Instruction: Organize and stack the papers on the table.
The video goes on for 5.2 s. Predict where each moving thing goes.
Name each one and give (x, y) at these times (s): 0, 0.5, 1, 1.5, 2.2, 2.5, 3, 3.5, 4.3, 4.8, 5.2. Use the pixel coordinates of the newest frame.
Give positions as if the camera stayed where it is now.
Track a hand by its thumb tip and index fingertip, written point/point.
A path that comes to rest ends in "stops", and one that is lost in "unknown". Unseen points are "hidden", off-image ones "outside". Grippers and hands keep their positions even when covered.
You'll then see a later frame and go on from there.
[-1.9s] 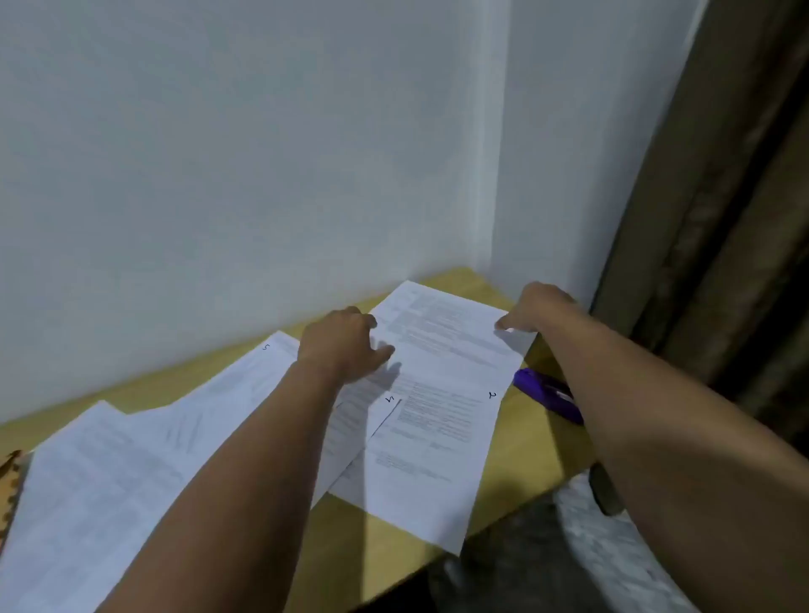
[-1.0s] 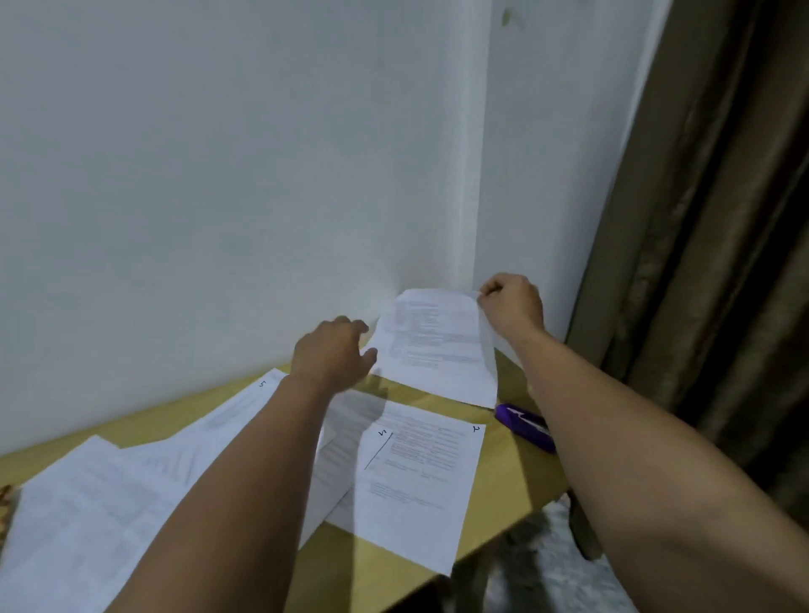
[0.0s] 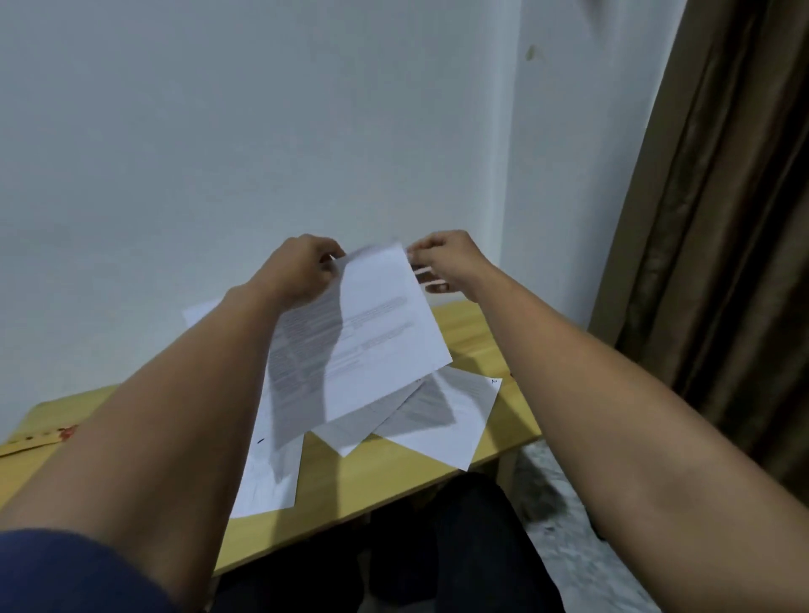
printed sheet numbered 1: (335, 341) (358, 377) (348, 373) (343, 315) (306, 303) (288, 317) (292, 394) (293, 430) (299, 432) stops
printed sheet numbered 2: (449, 417) (448, 420) (459, 364) (426, 253) hidden hidden hidden hidden hidden hidden hidden
left hand: (324, 264)/(339, 261) (349, 319)/(357, 322) (343, 302)/(348, 311) (326, 247)/(327, 261) (292, 232)/(296, 245) (271, 240)/(274, 253) (278, 319)/(282, 319) (288, 360)/(292, 362) (295, 362)/(300, 364) (300, 358)/(300, 363) (300, 351)/(303, 357)
right hand: (413, 262)/(412, 261) (478, 401)/(505, 387) (475, 329)/(485, 323) (419, 208)/(416, 213) (362, 219)/(350, 223) (330, 236)/(337, 225) (334, 299)/(342, 302) (335, 341)/(342, 344) (342, 344)/(349, 338) (350, 344)/(352, 342) (350, 340)/(350, 336)

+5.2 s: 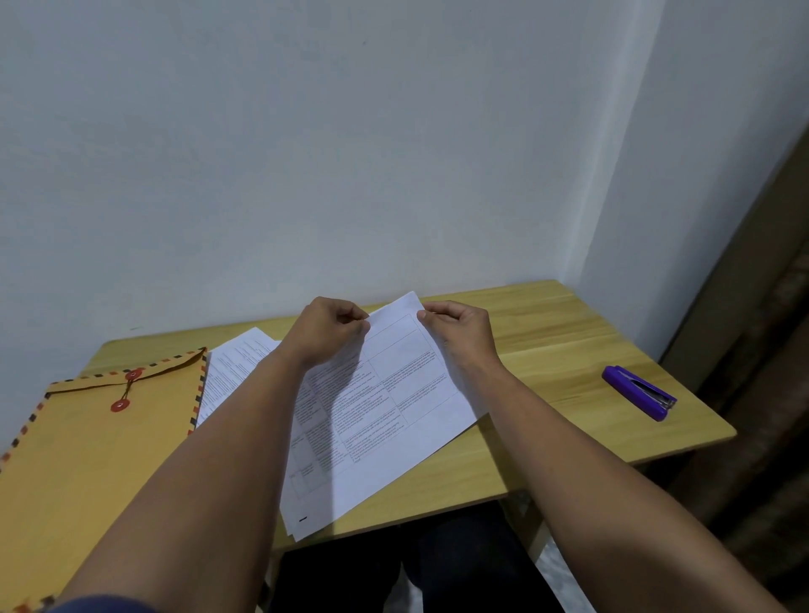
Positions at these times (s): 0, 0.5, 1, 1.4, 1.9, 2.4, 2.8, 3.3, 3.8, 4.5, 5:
printed sheet numbered 1: (356, 407) (349, 399) (347, 395) (348, 391) (315, 389) (201, 337) (69, 439) (102, 459) (101, 457) (145, 408) (322, 374)
printed sheet numbered 3: (230, 369) (230, 369) (230, 369) (230, 369) (230, 369) (230, 369) (230, 369) (251, 413) (250, 411) (295, 345) (448, 337)
left hand: (364, 325)/(367, 332) (360, 315)/(373, 312) (356, 303)/(368, 296) (365, 304)/(376, 296) (333, 296)/(343, 291) (159, 254)/(185, 242) (55, 336)/(84, 324) (89, 359)/(117, 344) (88, 357)/(114, 344) (139, 307)/(158, 302) (332, 288)/(351, 290)
right hand: (420, 318)/(420, 314) (416, 314)/(414, 297) (423, 320)/(413, 300) (425, 325)/(416, 306) (456, 321)/(447, 319) (304, 291)/(291, 289) (261, 337)/(252, 334) (239, 360)/(217, 335) (235, 358)/(231, 342) (339, 276)/(352, 275) (491, 335)/(489, 317)

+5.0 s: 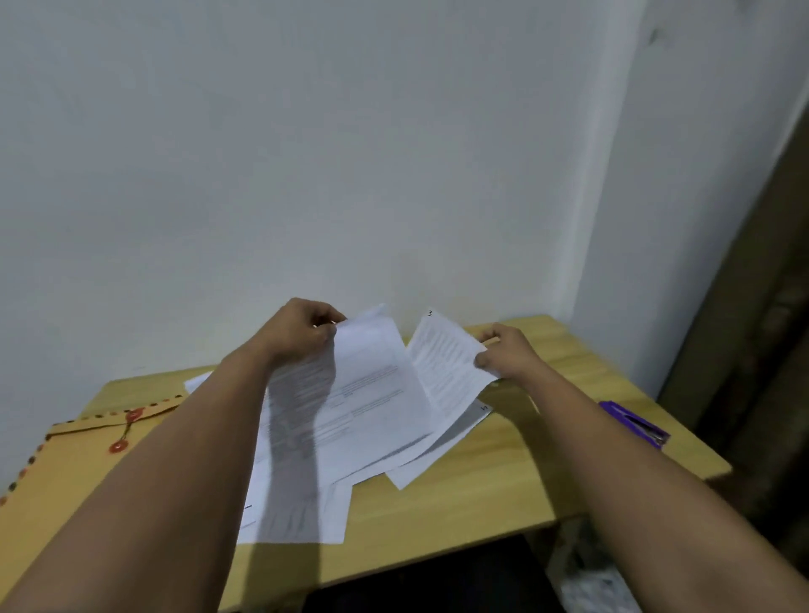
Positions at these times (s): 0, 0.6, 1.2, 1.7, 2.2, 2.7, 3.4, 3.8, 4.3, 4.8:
printed sheet numbered 1: (319, 411) (395, 415) (404, 421) (395, 412) (388, 418) (384, 426) (369, 423) (337, 353) (335, 445) (345, 450)
printed sheet numbered 3: (440, 373) (510, 371) (518, 368) hidden hidden hidden hidden hidden hidden hidden
left hand: (329, 327)/(348, 328) (408, 343)/(422, 345) (411, 341)/(427, 344) (397, 333)/(412, 333) (401, 335)/(400, 344) (400, 341)/(398, 349) (383, 332)/(393, 333) (316, 275)/(337, 274) (317, 378)/(347, 378) (338, 370)/(352, 368)
right hand: (484, 369)/(482, 352) (497, 371)/(491, 370) (485, 349)/(475, 343) (468, 340)/(457, 337) (456, 345)/(448, 345) (457, 356)/(448, 350) (439, 359)/(437, 326) (412, 308)/(405, 285) (400, 386)/(404, 355) (406, 390)/(402, 366)

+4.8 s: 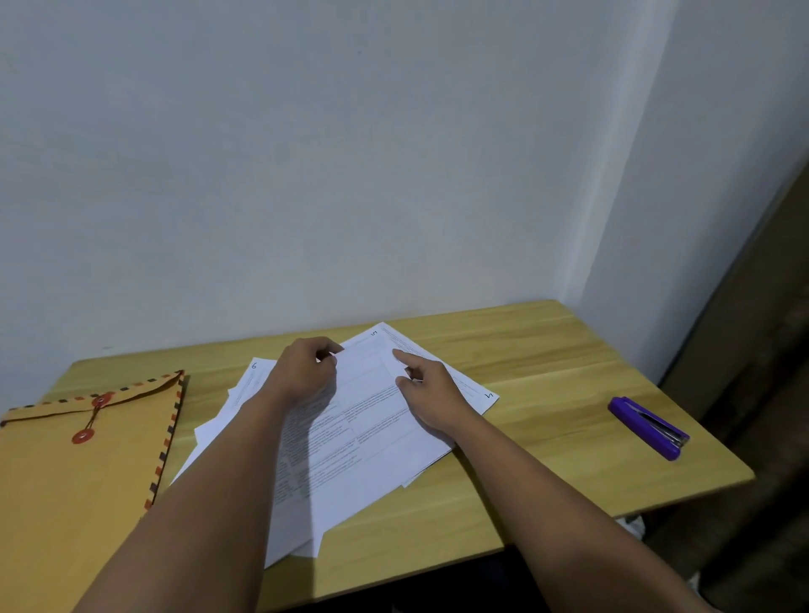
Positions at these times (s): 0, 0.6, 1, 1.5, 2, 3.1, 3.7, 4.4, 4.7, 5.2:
printed sheet numbered 1: (335, 445) (337, 433) (338, 427) (346, 418) (372, 372) (360, 418) (365, 452) (365, 449) (364, 450) (349, 441)
printed sheet numbered 4: (465, 394) (465, 394) (441, 406) (510, 347) (513, 271) hidden hidden hidden hidden hidden
left hand: (328, 358)/(344, 355) (340, 345)/(355, 347) (346, 342)/(358, 345) (355, 328)/(366, 331) (386, 275)/(399, 280) (363, 324)/(377, 326) (378, 360)/(387, 355) (385, 360)/(394, 355) (384, 363)/(397, 349) (362, 346)/(384, 340)
right hand: (403, 380)/(398, 353) (428, 370)/(427, 355) (465, 414)/(491, 389) (540, 294)/(541, 294) (490, 227)/(479, 230) (423, 336)/(424, 304) (423, 360)/(425, 340) (424, 354)/(419, 335) (419, 355)/(418, 329) (419, 363)/(420, 329)

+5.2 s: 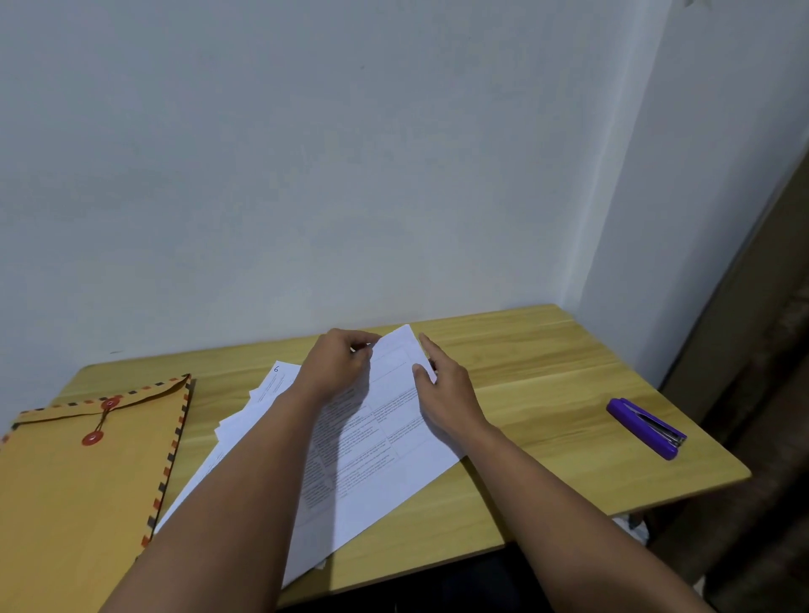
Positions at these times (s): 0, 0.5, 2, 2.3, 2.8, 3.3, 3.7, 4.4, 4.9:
printed sheet numbered 1: (351, 442) (342, 438) (321, 428) (328, 416) (324, 412) (349, 371) (384, 300) (366, 419) (375, 459)
printed sheet numbered 5: hidden hidden (405, 378) (418, 378) (420, 371) (465, 299) (499, 266) hidden hidden
left hand: (364, 348)/(385, 343) (350, 349)/(366, 359) (311, 354)/(333, 351) (317, 344)/(336, 339) (317, 340)/(338, 337) (338, 281)/(363, 273) (372, 194)/(397, 179) (359, 321)/(385, 317) (368, 367)/(396, 362)
right hand: (420, 366)/(420, 333) (414, 379)/(409, 341) (403, 357)/(419, 338) (387, 358)/(410, 349) (409, 345)/(407, 337) (478, 240)/(463, 235) (466, 195)/(449, 203) (433, 333)/(423, 340) (418, 367)/(417, 376)

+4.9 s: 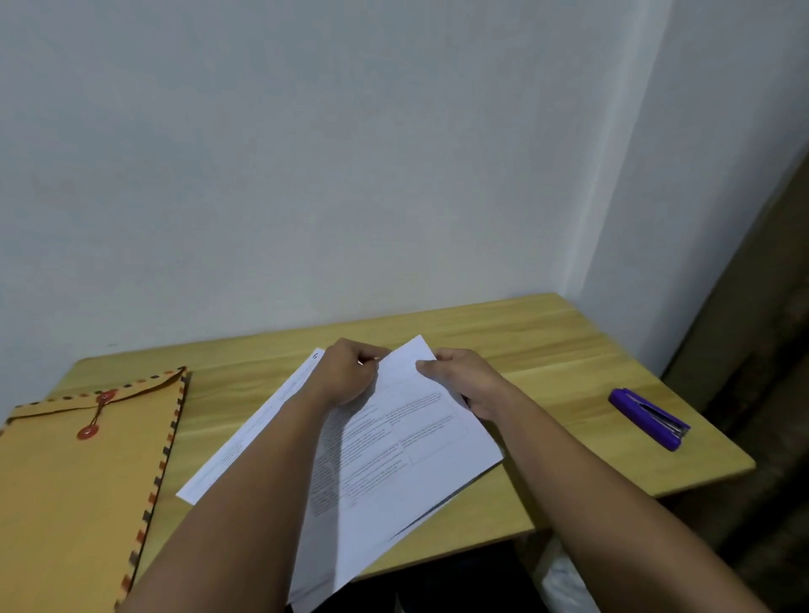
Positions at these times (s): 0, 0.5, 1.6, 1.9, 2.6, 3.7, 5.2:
printed sheet numbered 1: (373, 455) (378, 455) (372, 451) (377, 445) (369, 445) (345, 440) (303, 455)
left hand: (366, 364)/(394, 358) (366, 362)/(390, 354) (379, 363)/(385, 357) (387, 357)/(394, 357) (379, 355)/(392, 343) (350, 350)/(350, 362) (294, 368)/(320, 359)
right hand: (416, 363)/(415, 372) (428, 370)/(424, 360) (429, 356)/(430, 354) (436, 349)/(436, 350) (444, 363)/(431, 331) (432, 369)/(422, 337) (396, 383)/(376, 344)

